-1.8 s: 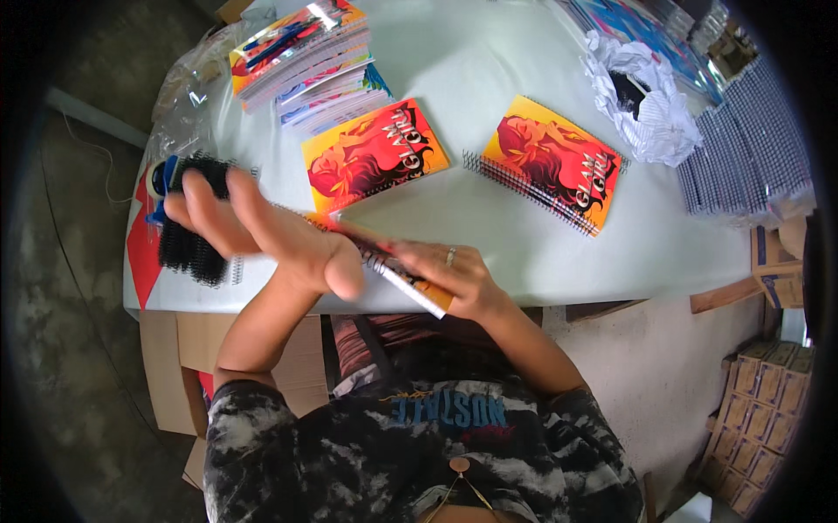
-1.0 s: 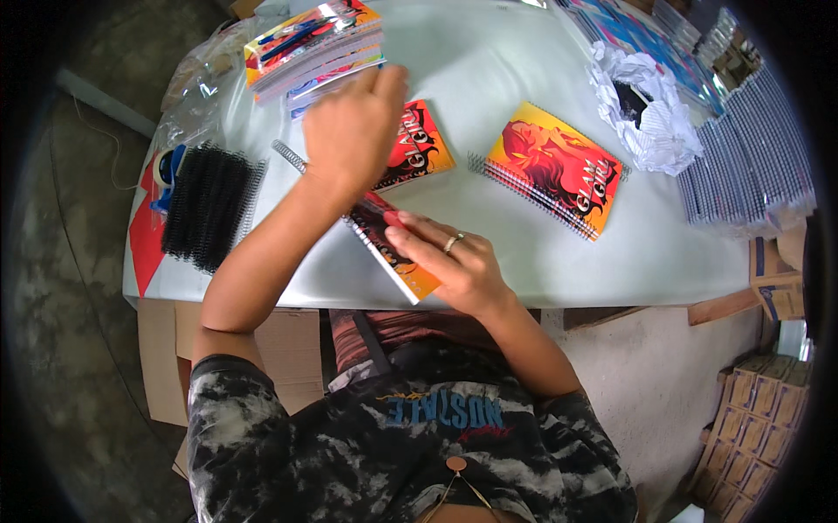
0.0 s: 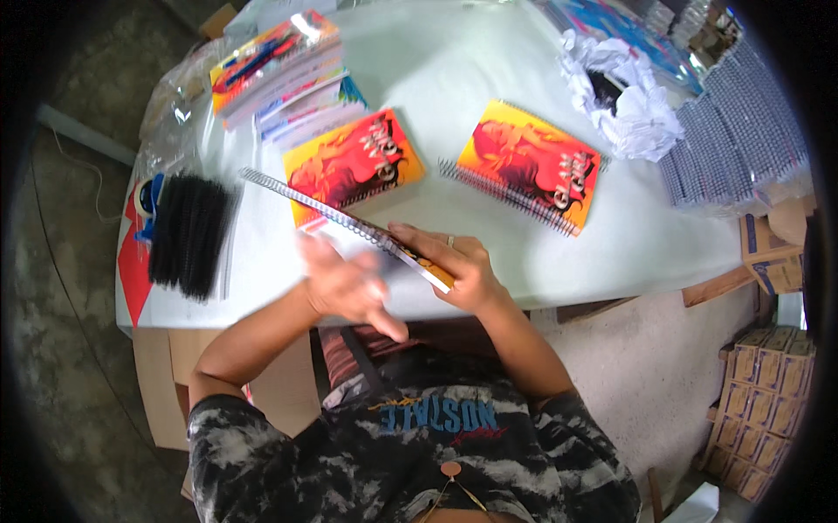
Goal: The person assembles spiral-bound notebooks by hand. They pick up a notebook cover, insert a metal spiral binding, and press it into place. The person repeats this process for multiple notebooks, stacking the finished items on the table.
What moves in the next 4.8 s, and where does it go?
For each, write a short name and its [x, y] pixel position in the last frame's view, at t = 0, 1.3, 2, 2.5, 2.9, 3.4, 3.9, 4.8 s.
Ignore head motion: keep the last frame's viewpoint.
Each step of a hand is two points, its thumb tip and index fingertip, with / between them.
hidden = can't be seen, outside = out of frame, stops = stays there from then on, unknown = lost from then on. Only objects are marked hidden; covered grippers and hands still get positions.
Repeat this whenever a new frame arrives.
Glam Girl notebook: [382, 246] [479, 289] [504, 250] [539, 156] [532, 155] stops
Glam Girl notebook: [354, 163] [354, 163] [354, 163] [354, 163] [354, 163] [363, 266] [361, 231] [373, 204]
black spiral coil: [338, 216] [547, 253] [547, 234] [565, 128] [553, 120] stops
black spiral coil: hidden hidden hidden hidden hidden [227, 242] [227, 242] [245, 232]
left hand: [414, 325]/[355, 251] [426, 198]/[433, 182] [470, 209]/[479, 192] [479, 123]/[478, 118] [472, 132]/[459, 104] [326, 299]/[326, 274] [305, 261]/[297, 238] [257, 203]/[267, 214]
right hand: [414, 260]/[400, 225] [483, 220]/[492, 224] [511, 219]/[529, 209] [579, 186]/[590, 184] [578, 190]/[615, 195] [393, 271]/[380, 256] [402, 221]/[392, 200] [424, 204]/[413, 181]

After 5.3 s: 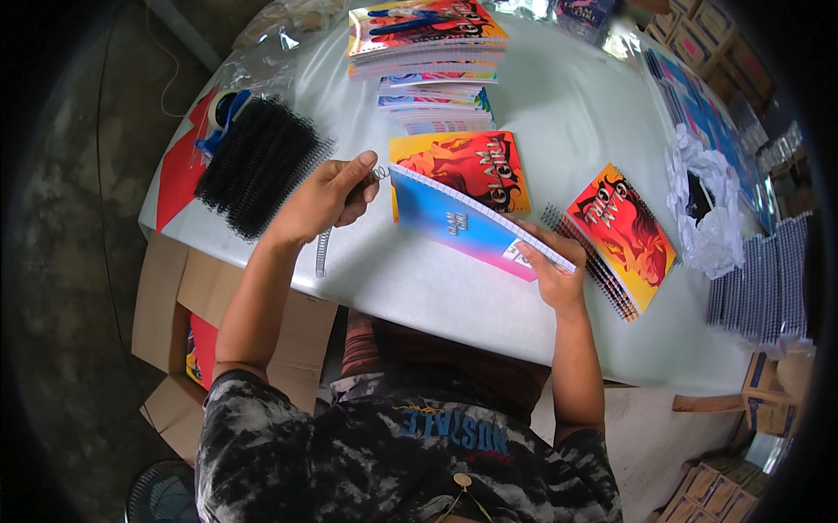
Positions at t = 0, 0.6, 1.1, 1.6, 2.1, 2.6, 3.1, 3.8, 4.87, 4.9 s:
Glam Girl notebook: [474, 225] [477, 230] [471, 230] [463, 238] [440, 276] [446, 282] [463, 279] [464, 289] [462, 262] [462, 256]
black spiral coil: [334, 209] [325, 196] [336, 176] [339, 170] [342, 163] [345, 156] [377, 199] [383, 223] [415, 196] [418, 201]
left hand: [372, 151]/[363, 203] [385, 152]/[367, 171] [390, 170]/[397, 145] [380, 192]/[392, 157] [409, 266]/[360, 171] [408, 288]/[350, 183] [425, 350]/[443, 268] [429, 307]/[443, 255] [463, 345]/[460, 240] [458, 360]/[472, 271]
right hand: [520, 246]/[515, 221] [520, 249]/[515, 224] [510, 251]/[506, 227] [507, 253]/[499, 229] [475, 299]/[475, 273] [479, 312]/[484, 283] [484, 301]/[491, 278] [472, 308]/[478, 276] [472, 290]/[478, 254] [474, 286]/[483, 251]

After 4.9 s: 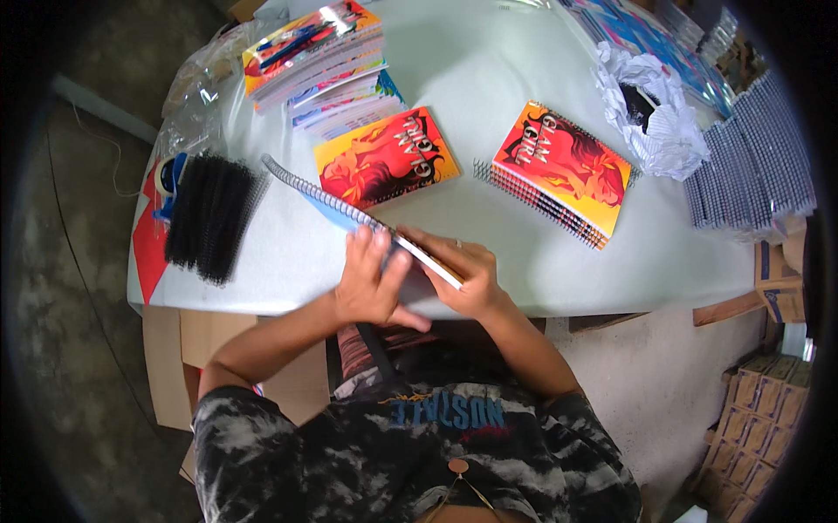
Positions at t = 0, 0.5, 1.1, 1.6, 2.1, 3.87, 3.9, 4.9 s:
Glam Girl notebook: [382, 235] [375, 260] [384, 265] [395, 235] [463, 268] [574, 174] [574, 176] [569, 171]
Glam Girl notebook: [385, 157] [385, 157] [385, 157] [385, 157] [385, 157] [385, 157] [385, 157] [389, 259]
black spiral coil: [330, 200] [331, 233] [359, 256] [374, 215] [510, 230] [593, 140] [594, 141] hidden
left hand: [428, 337]/[402, 247] [393, 273]/[326, 163] [429, 333]/[414, 256] [454, 353]/[413, 249] [437, 212]/[445, 198] [513, 172]/[513, 151] [513, 174]/[513, 151] [412, 354]/[409, 293]
right hand: [418, 261]/[409, 225] [407, 276]/[389, 247] [400, 283]/[388, 247] [424, 308]/[404, 230] [461, 226]/[472, 219] [607, 243]/[624, 231] [606, 245]/[622, 232] [450, 325]/[431, 290]

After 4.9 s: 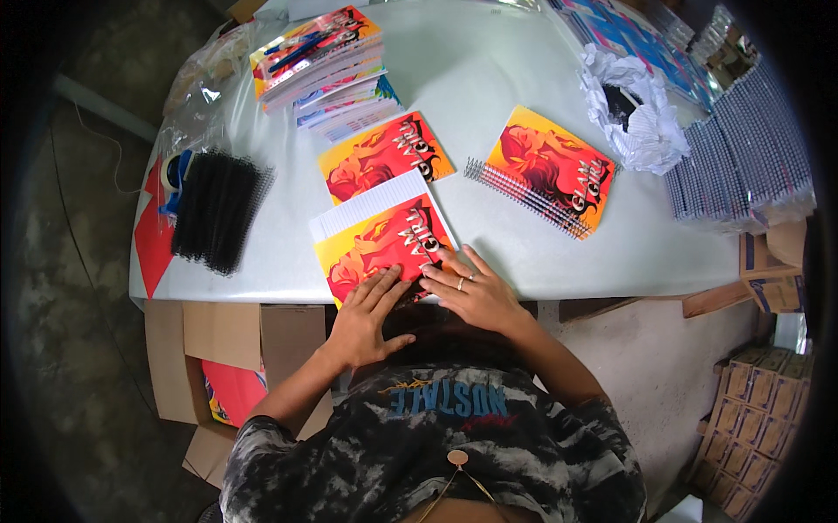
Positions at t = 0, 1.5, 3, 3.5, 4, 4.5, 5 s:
Glam Girl notebook: [386, 248] [423, 234] [454, 214] [456, 216] [456, 222] [452, 237] [428, 258]
black spiral coil: hidden hidden [298, 186] [332, 189] [322, 175] [326, 186] [321, 189]
left hand: [409, 335]/[406, 278] [365, 243]/[355, 212] [304, 190]/[313, 179] [351, 178]/[354, 202] [360, 191]/[369, 173] [361, 204]/[375, 169] [380, 246]/[332, 171]
right hand: [443, 309]/[425, 275] [458, 235]/[473, 211] [494, 227]/[490, 204] [496, 230]/[491, 207] [495, 238]/[490, 217] [485, 249]/[477, 223] [457, 272]/[454, 245]

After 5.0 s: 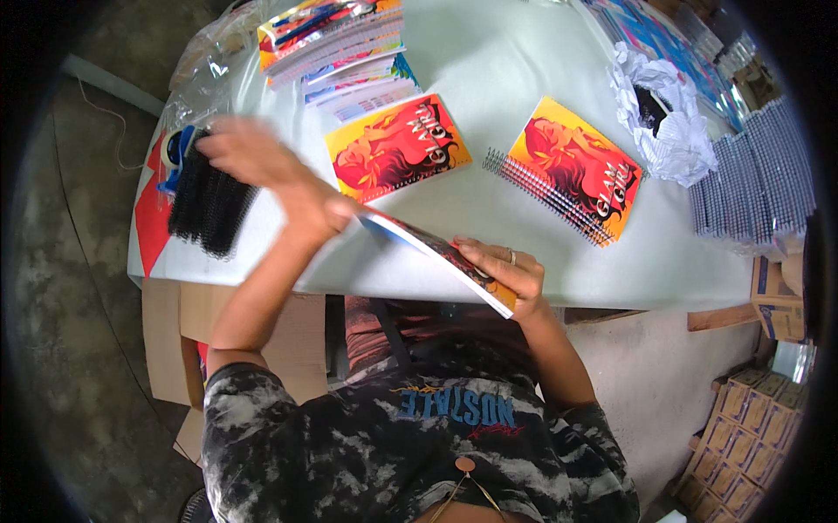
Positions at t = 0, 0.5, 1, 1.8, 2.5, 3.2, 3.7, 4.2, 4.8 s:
Glam Girl notebook: [436, 256] [435, 253] [430, 259] [411, 254] [423, 245] [415, 220] [404, 238] [488, 290] [512, 276]
black spiral coil: [322, 177] [316, 179] [341, 193] [351, 218] [365, 206] [389, 189] [372, 205] [520, 239] [549, 261]
left hand: [384, 242]/[335, 157] [403, 295]/[338, 204] [423, 310]/[389, 223] [385, 291]/[306, 198] [453, 290]/[409, 193] [482, 242]/[443, 184] [434, 314]/[424, 202] [431, 232]/[443, 221] [477, 222]/[483, 208]
right hand: [467, 276]/[466, 246] [471, 273]/[470, 245] [451, 280]/[451, 249] [430, 277]/[428, 246] [430, 264]/[427, 229] [440, 247]/[429, 218] [415, 267]/[416, 228] [463, 250]/[469, 206] [494, 232]/[505, 224]

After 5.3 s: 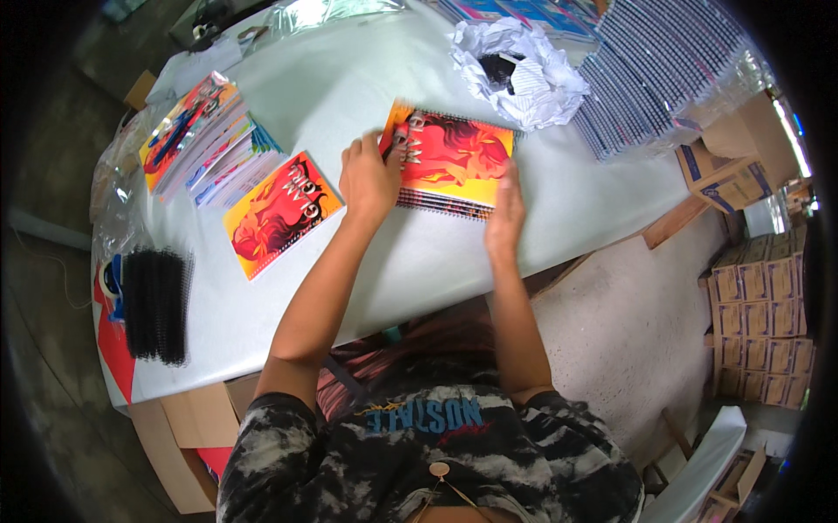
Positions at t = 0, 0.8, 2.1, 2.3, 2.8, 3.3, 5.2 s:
Glam Girl notebook: [281, 213] [328, 299] [312, 270] [321, 267] [322, 259] [321, 255] [325, 283]
black spiral coil: hidden hidden hidden hidden hidden [198, 298] [219, 265]
left hand: [389, 143]/[376, 128] [353, 325]/[343, 282] [182, 321]/[173, 316] [179, 323]/[162, 323] [185, 331]/[173, 330] [193, 306]/[206, 293] [268, 261]/[243, 216]
right hand: [519, 177]/[525, 161] [382, 325]/[362, 306] [377, 264]/[362, 248] [382, 267]/[366, 247] [382, 265]/[366, 247] [383, 256]/[371, 238] [386, 282]/[371, 260]

